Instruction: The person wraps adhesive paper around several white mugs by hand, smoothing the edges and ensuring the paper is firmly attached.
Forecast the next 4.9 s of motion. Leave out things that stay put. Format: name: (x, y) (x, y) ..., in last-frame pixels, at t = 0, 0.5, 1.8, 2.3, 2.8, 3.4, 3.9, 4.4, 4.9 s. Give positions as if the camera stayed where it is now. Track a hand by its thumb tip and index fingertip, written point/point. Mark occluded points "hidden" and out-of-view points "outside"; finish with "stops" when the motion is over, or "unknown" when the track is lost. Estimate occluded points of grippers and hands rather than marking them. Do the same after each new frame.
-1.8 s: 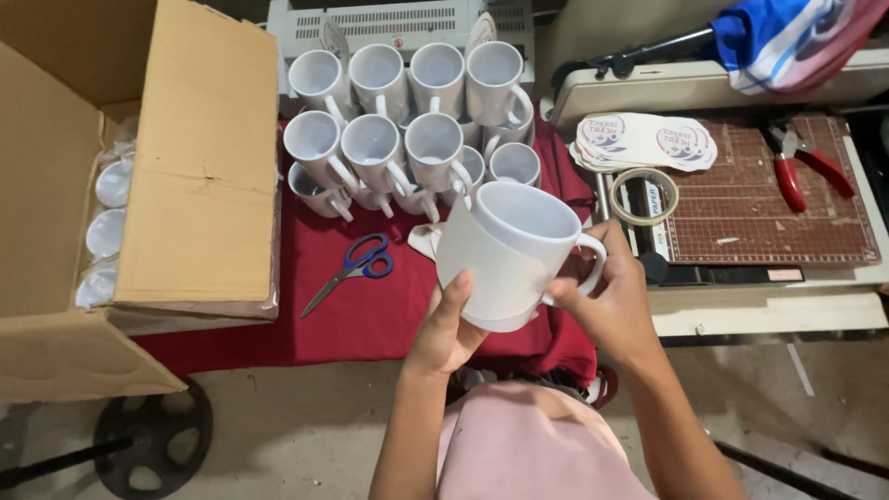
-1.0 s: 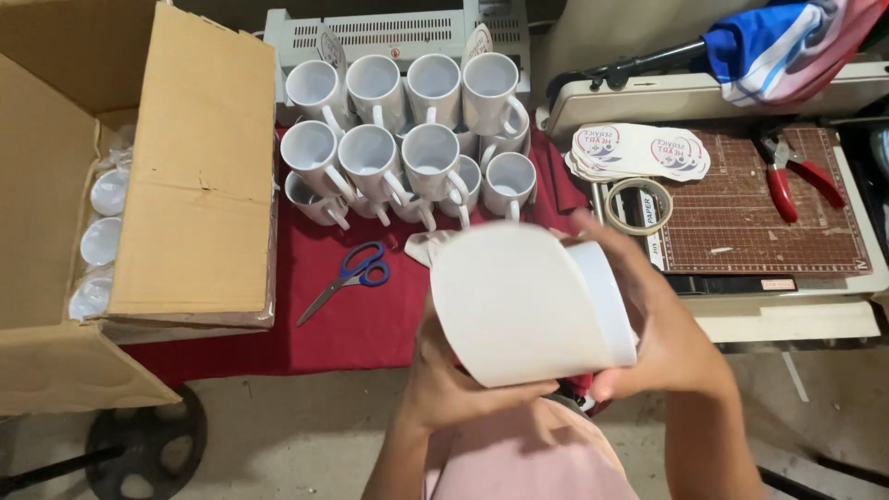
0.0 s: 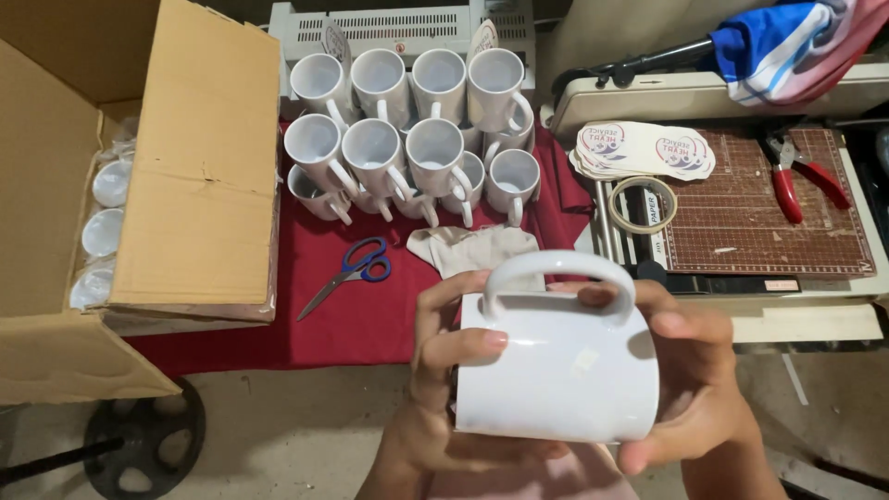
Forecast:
white ceramic mug: (556, 361) (564, 364) (558, 376) (545, 368) (536, 364) (536, 359) (530, 367) (546, 386) (536, 393)
white paper wrap: (553, 435) (561, 425) (524, 442) (529, 438) (527, 425) (524, 420) (526, 429) (535, 452) (530, 463)
left hand: (559, 460)/(493, 346) (548, 452)/(513, 352) (534, 450)/(496, 384) (521, 449)/(489, 372) (515, 431)/(485, 362) (523, 420)/(492, 361) (513, 432)/(497, 411) (523, 444)/(496, 465) (517, 467)/(492, 404)
right hand: (634, 478)/(662, 320) (593, 439)/(609, 337) (810, 408)/(782, 391) (637, 430)/(584, 406) (638, 416)/(589, 405) (640, 402)/(573, 410) (604, 425)/(557, 416) (657, 413)/(589, 434) (620, 437)/(573, 437)

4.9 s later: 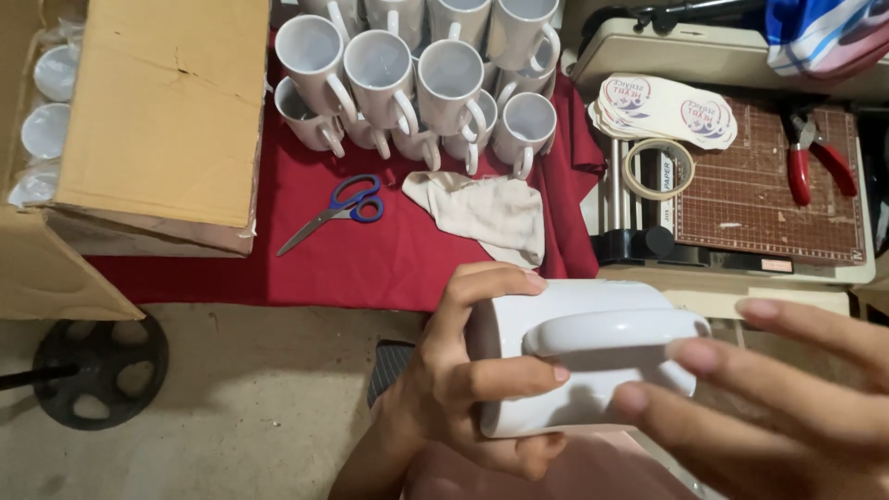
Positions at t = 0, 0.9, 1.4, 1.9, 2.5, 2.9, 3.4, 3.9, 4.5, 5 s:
white ceramic mug: (586, 356) (568, 356) (565, 346) (574, 338) (590, 349) (585, 347) (579, 334) (691, 312) outside outside
white paper wrap: (576, 429) (559, 433) (555, 412) (577, 399) (576, 407) (580, 401) (572, 388) (679, 355) outside outside
left hand: (560, 432)/(550, 364) (544, 435)/(526, 369) (553, 424)/(535, 354) (536, 405)/(528, 337) (558, 417)/(544, 333) (558, 418)/(551, 351) (561, 398)/(547, 338) (645, 372)/(647, 294) outside outside
right hand: (666, 407)/(627, 405) (635, 436)/(589, 408) (642, 400)/(585, 407) (669, 410)/(651, 408) (667, 427)/(632, 415) (657, 381)/(629, 375) (656, 385)/(615, 375) (801, 336)/(727, 313) outside outside

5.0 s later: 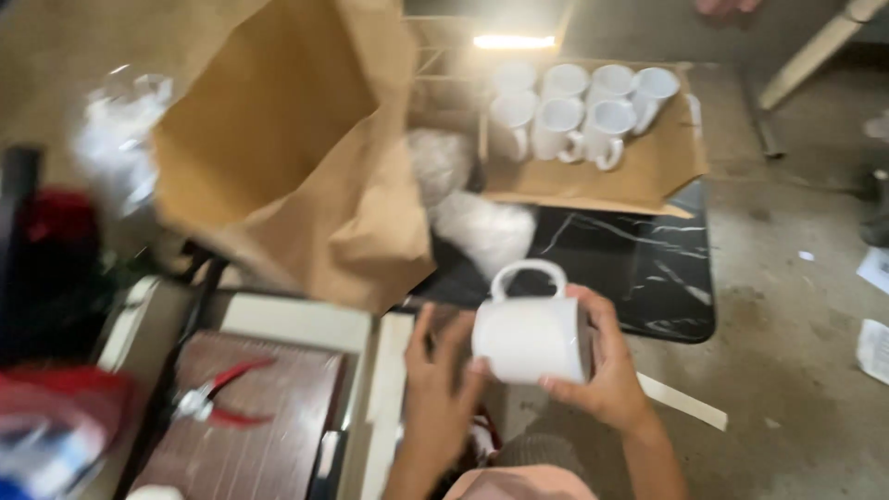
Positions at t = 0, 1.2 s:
white ceramic mug: (531, 336) (644, 178)
white paper wrap: (531, 350) (636, 187)
left hand: (480, 367)/(464, 325) (394, 495)/(392, 484)
right hand: (546, 386)/(570, 294) (629, 160)/(675, 150)

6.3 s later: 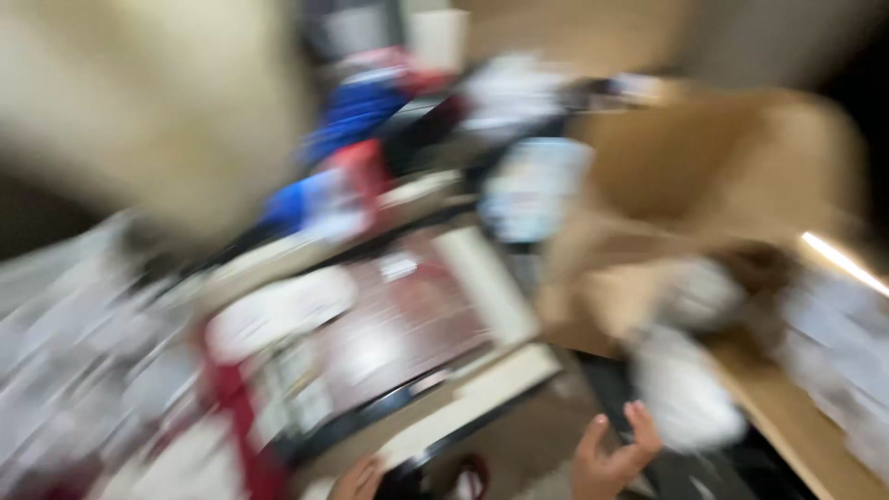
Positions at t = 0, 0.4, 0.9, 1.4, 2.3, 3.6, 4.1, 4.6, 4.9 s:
white ceramic mug with paper wrap: hidden (10, 442) (22, 425) (45, 479) outside (828, 371) (779, 339) stops
right hand: (607, 419)/(639, 416) (255, 388)/(260, 374) (80, 428)/(109, 414) (122, 446)/(121, 435) outside/(111, 489) (788, 367)/(864, 376) (745, 330)/(813, 347) (743, 317)/(817, 347) (742, 329)/(816, 349)

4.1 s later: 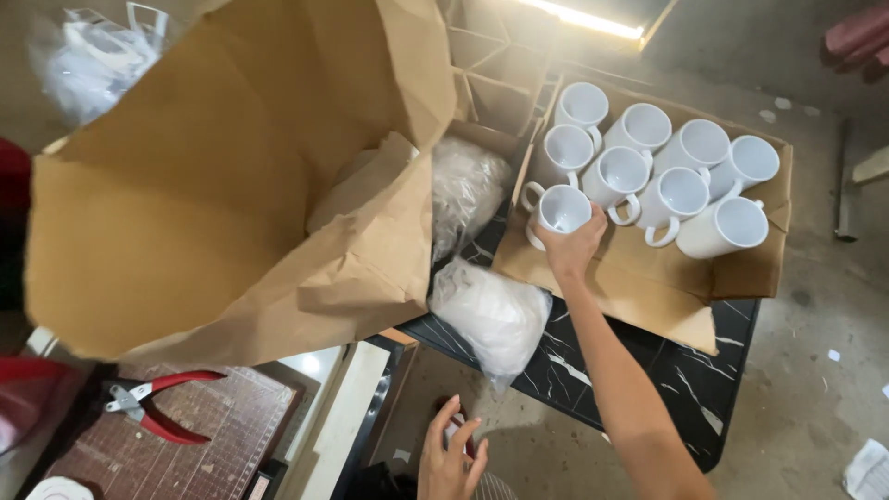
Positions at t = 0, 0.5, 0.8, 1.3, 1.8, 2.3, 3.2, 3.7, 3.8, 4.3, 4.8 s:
left hand: (483, 447)/(477, 421) (495, 430)/(486, 380) (498, 419)/(484, 376) (480, 436)/(469, 395) (419, 464)/(420, 450) outside outside outside outside outside outside
right hand: (535, 220)/(591, 202) (528, 207)/(594, 198) (534, 217)/(595, 200) (539, 229)/(585, 198) (552, 273)/(595, 246) outside outside outside outside outside outside

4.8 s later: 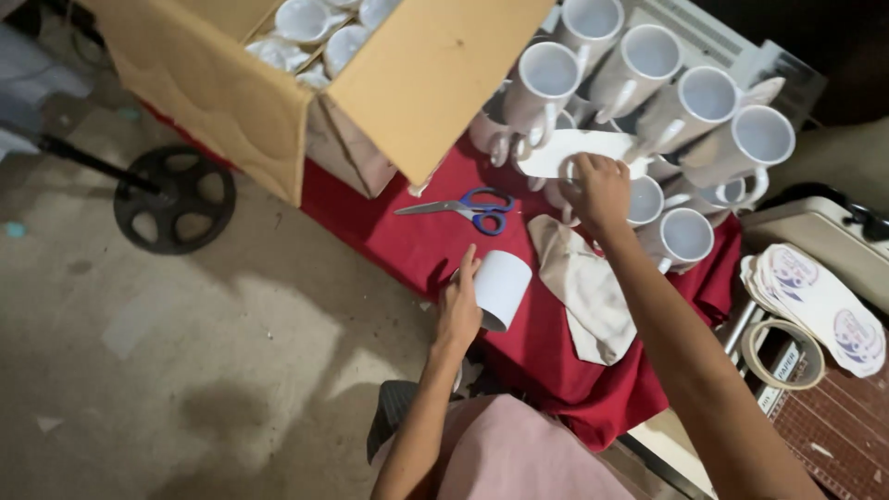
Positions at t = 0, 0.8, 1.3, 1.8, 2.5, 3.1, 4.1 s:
white ceramic mug: (497, 287) (509, 280) (480, 278) (608, 262) (832, 345) (824, 347) (815, 342)
white paper wrap: (576, 153) (572, 308) (497, 299) (692, 300) (869, 383) outside (851, 373)
left hand: (467, 294)/(468, 243) (479, 267)/(491, 246) (464, 265)/(485, 262) (583, 267)/(578, 241) (700, 346)/(699, 325) (698, 368)/(689, 342) (711, 377)/(703, 337)
right hand: (562, 184)/(574, 158) (569, 268)/(579, 258) (511, 278)/(516, 263) (617, 289)/(642, 269) (770, 377)/(815, 390) (744, 392)/(744, 364) (751, 394)/(754, 352)

